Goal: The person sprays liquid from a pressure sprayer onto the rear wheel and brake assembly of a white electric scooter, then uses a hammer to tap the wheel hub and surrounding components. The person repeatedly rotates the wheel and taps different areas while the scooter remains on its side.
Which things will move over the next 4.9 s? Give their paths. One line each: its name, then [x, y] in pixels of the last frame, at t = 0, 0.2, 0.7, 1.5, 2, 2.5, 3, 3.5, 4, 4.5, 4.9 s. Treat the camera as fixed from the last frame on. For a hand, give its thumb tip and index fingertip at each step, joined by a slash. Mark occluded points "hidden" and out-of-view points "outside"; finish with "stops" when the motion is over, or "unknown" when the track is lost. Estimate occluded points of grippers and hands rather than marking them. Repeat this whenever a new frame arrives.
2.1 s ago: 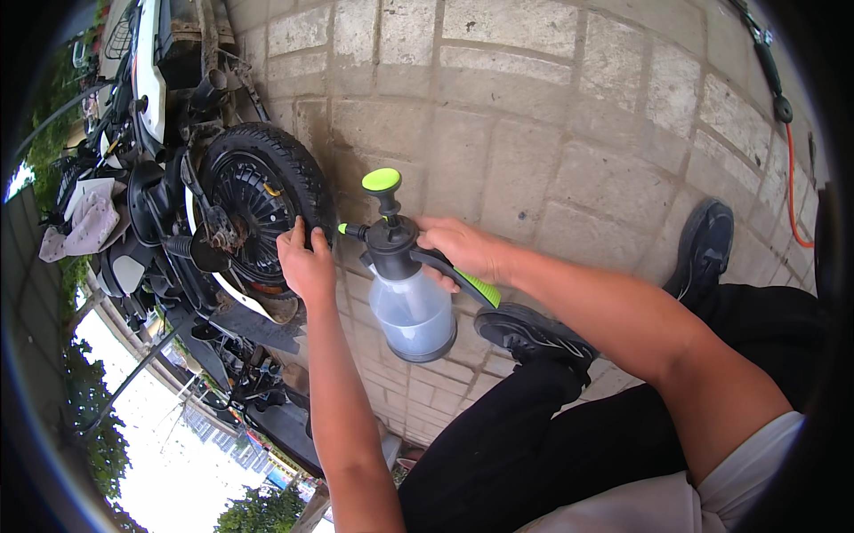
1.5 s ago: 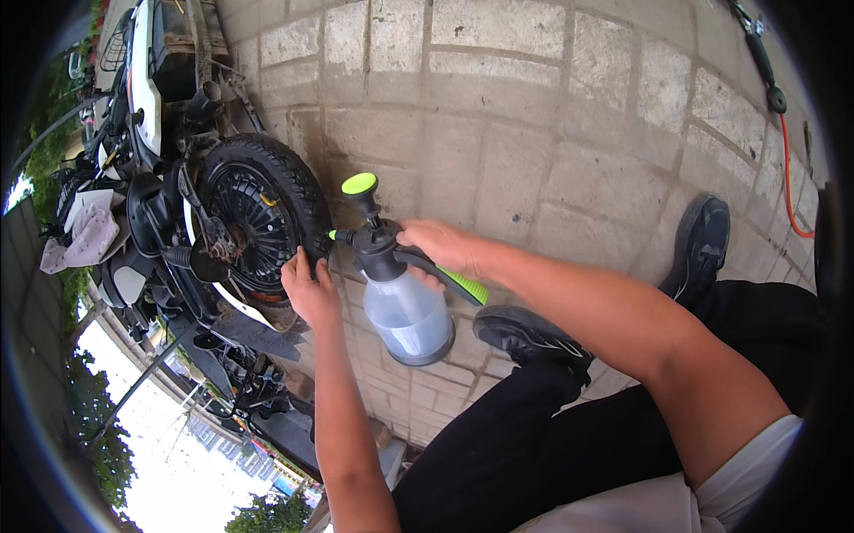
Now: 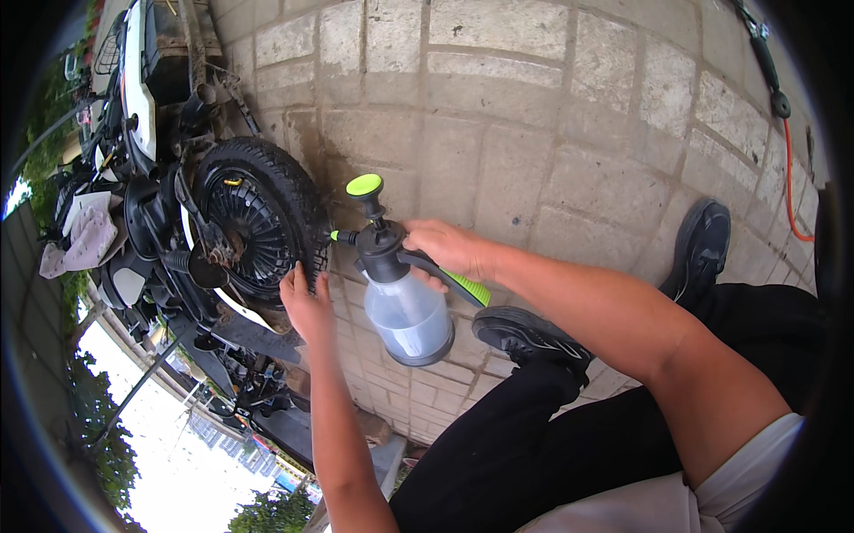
left hand: [317, 274]/[296, 261] [320, 270]/[299, 259] [313, 247]/[297, 236] [310, 237]/[294, 231] [319, 260]/[299, 250] [314, 273]/[297, 263] [314, 242]/[297, 237] [320, 270]/[299, 263] [314, 262]/[297, 252] [310, 234]/[295, 231] [317, 271]/[299, 264]

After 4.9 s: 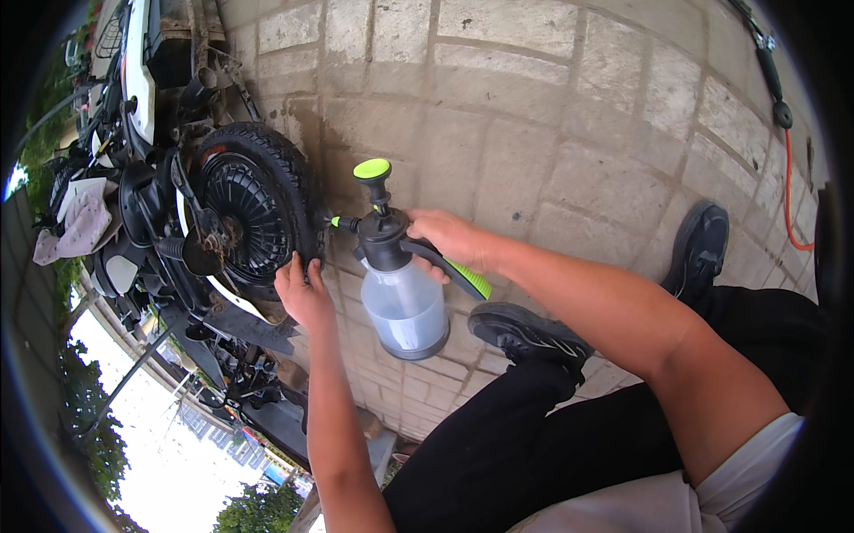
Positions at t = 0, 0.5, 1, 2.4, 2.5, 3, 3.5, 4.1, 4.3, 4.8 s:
left hand: [313, 261]/[295, 253] [308, 254]/[291, 245] [313, 247]/[294, 243] [274, 285]/[297, 264] [273, 291]/[295, 266] [280, 296]/[298, 263] [276, 295]/[295, 256] [285, 286]/[305, 247] [272, 297]/[295, 259] [277, 301]/[304, 272]

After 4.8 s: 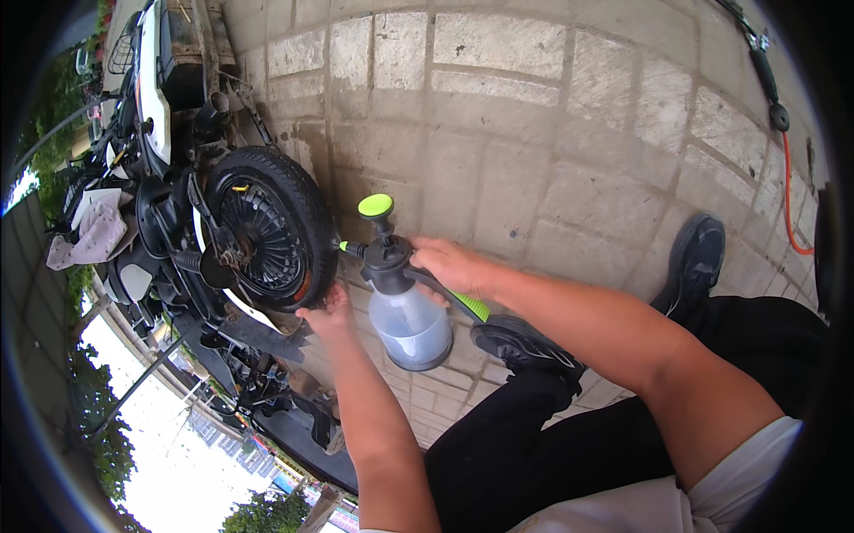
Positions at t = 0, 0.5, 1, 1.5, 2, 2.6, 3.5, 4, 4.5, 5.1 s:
pressure sprayer with green handle: [403, 301] [403, 303] [404, 301] [410, 298] [401, 350] [406, 414] [399, 411] stops
tire inflator gauge with hose: [758, 51] [758, 51] [758, 51] [758, 51] [758, 51] [758, 51] [743, 20] hidden [818, 200] [800, 307]
left hand: [290, 313]/[316, 286] [291, 312]/[319, 287] [304, 297]/[337, 271] [332, 301]/[352, 302] [387, 369]/[385, 370] [471, 387]/[481, 384] [405, 313]/[388, 303] [429, 312]/[421, 302] [302, 310]/[307, 314] [244, 451]/[255, 452]
right hand: [416, 259]/[406, 269] [416, 260]/[407, 269] [418, 261]/[403, 266] [423, 250]/[415, 266] [408, 369]/[384, 314] [427, 442]/[398, 445] [736, 66]/[747, 63] unknown

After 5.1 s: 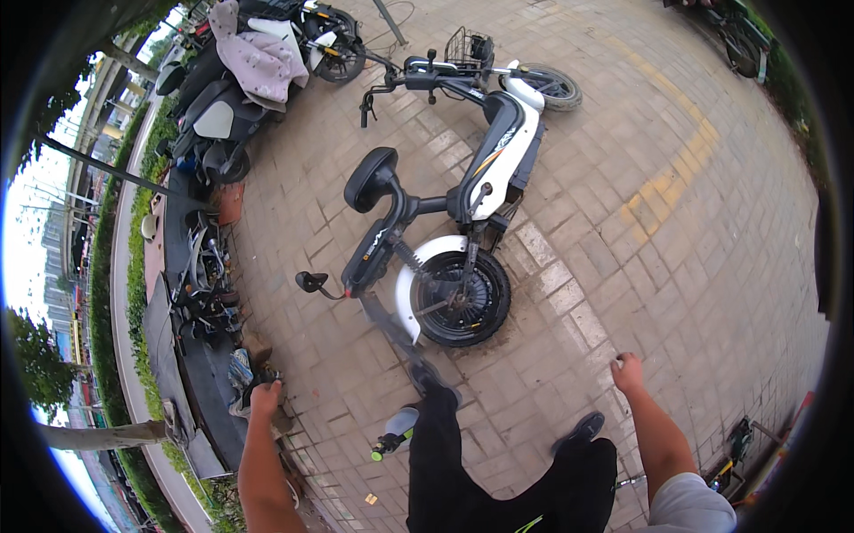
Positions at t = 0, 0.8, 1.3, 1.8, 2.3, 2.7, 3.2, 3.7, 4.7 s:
white and black electric scooter: [454, 203] [454, 203] [453, 224] [463, 216] [497, 210] [565, 204] [606, 230] [616, 256] [614, 275]
left hand: [283, 382]/[277, 387] [321, 265]/[319, 269] [329, 300]/[324, 302] [308, 304]/[303, 306] [322, 336]/[306, 332] [411, 372]/[409, 374] [563, 355]/[554, 320] [600, 375]/[597, 339] [625, 384]/[626, 352]
right hand: [614, 365]/[619, 361] [482, 297]/[488, 303] [486, 298]/[493, 304] [500, 310]/[509, 315] [501, 339]/[505, 343] [504, 427]/[496, 427] [592, 446]/[585, 447] [614, 439]/[607, 442] [631, 430]/[627, 427]

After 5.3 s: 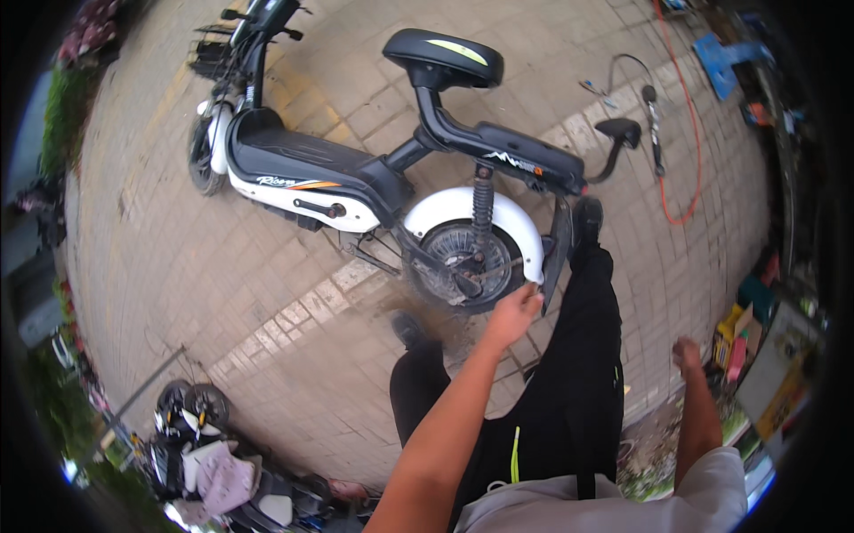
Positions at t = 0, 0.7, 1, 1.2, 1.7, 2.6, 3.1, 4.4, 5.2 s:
pressure sprayer with green handle: [547, 392] [547, 392] [547, 392] [547, 392] [533, 395] [451, 357] [456, 357] [429, 354] [431, 354]
black scooter rear wheel: [464, 264] [464, 264] [464, 264] [464, 264] [466, 262] [466, 261] [466, 259] [466, 244] [465, 243]
left hand: [539, 294]/[529, 284] [380, 345]/[376, 334] [427, 321]/[433, 301] [431, 322]/[442, 303] [421, 307]/[433, 289] [428, 309]/[440, 292] [417, 302]/[432, 286] [422, 273]/[425, 272] [417, 268]/[421, 271]
right hand: [678, 332]/[674, 335] [498, 448]/[501, 447] [533, 435]/[533, 431] [537, 418]/[535, 408] [551, 414]/[540, 406] [471, 359]/[456, 363] [478, 357]/[463, 361] [448, 354]/[433, 362] [455, 354]/[439, 362]

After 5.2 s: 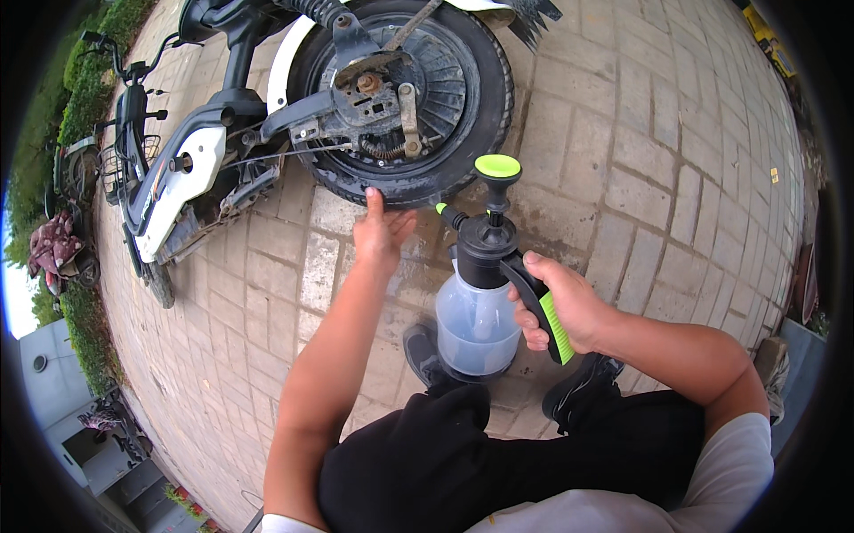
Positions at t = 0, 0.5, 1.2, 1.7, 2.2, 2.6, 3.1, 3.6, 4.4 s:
pressure sprayer with green handle: [480, 293] [476, 293] [474, 295] [473, 301] [458, 289] stops
left hand: [369, 188]/[396, 201] [376, 194]/[401, 204] [365, 191]/[389, 202] [337, 180]/[355, 189] [373, 187]/[389, 196] [360, 185]/[380, 192] [365, 187]/[389, 194] [369, 188]/[389, 198] [338, 179]/[354, 191]
right hand: [527, 254]/[514, 299] [519, 255]/[507, 301] [517, 257]/[506, 301] [516, 263]/[505, 309] [484, 251]/[477, 293] [482, 255]/[473, 297] [484, 252]/[475, 294] stops

